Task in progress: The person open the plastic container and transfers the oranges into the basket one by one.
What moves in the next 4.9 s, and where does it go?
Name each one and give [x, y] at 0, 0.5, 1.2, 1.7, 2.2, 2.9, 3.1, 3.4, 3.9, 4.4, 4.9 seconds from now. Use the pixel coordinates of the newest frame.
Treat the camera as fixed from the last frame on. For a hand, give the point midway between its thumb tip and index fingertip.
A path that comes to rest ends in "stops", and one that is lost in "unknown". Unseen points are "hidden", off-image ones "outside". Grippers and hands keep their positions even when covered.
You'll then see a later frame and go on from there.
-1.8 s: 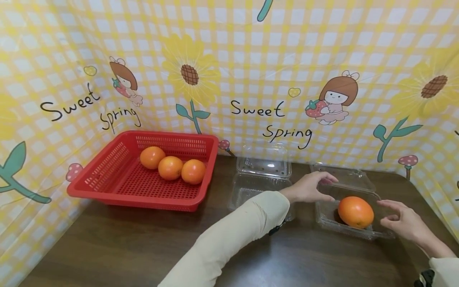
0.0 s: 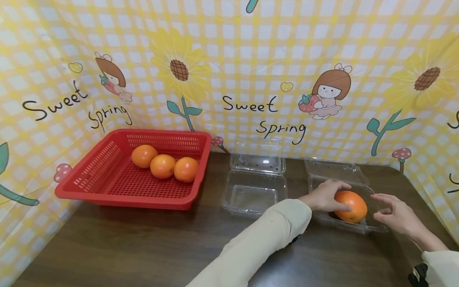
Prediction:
orange: [350, 206] [350, 207] [349, 207] [348, 207] [348, 207] [347, 208] [347, 207] [346, 207] [346, 204] [347, 199] [346, 192]

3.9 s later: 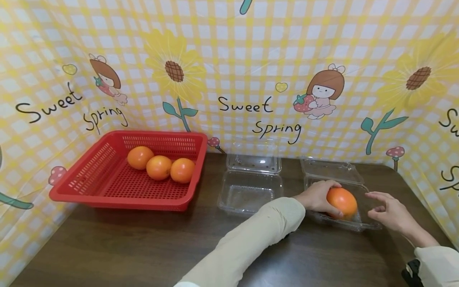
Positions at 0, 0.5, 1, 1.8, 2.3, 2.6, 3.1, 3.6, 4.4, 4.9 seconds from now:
orange: [341, 203] [342, 198] [341, 191] [327, 174] [317, 168] [307, 161] [287, 148] [264, 138] [215, 131] [198, 135]
left hand: [333, 199] [334, 195] [333, 189] [318, 171] [309, 164] [299, 158] [279, 145] [255, 135] [206, 128] [189, 131]

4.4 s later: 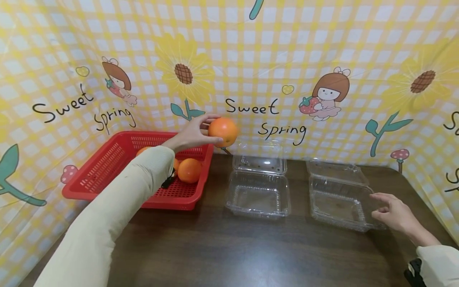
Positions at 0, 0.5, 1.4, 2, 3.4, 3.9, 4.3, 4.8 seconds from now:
orange: [223, 132] [205, 135] [170, 130] [143, 132] [145, 150] [143, 154] [144, 156] [146, 157]
left hand: [214, 128] [197, 132] [162, 127] [138, 130] [141, 148] [138, 153] stops

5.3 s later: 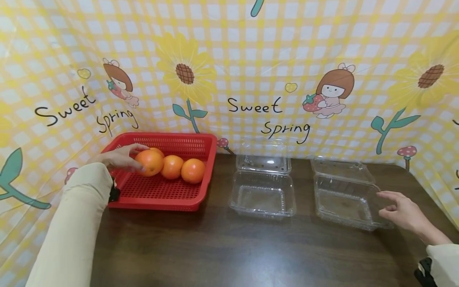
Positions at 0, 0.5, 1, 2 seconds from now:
orange: [148, 163] [171, 189] stops
left hand: [142, 159] [144, 154] [144, 144] [149, 125]

